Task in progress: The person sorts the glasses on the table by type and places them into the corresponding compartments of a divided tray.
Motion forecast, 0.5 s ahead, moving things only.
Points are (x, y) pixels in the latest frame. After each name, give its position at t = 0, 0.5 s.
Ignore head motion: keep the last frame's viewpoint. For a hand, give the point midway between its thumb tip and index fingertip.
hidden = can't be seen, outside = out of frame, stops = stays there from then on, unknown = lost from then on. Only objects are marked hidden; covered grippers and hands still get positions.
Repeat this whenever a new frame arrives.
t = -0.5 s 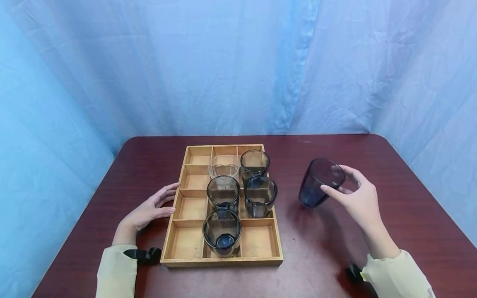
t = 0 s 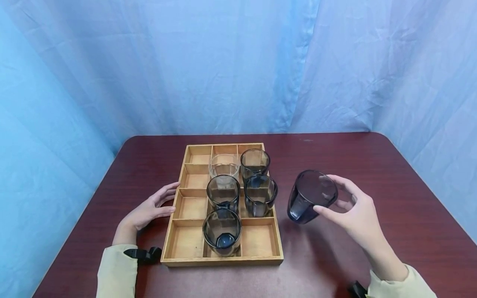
dark tinted glass: (312, 196) (298, 202)
right hand: (323, 190) (310, 200)

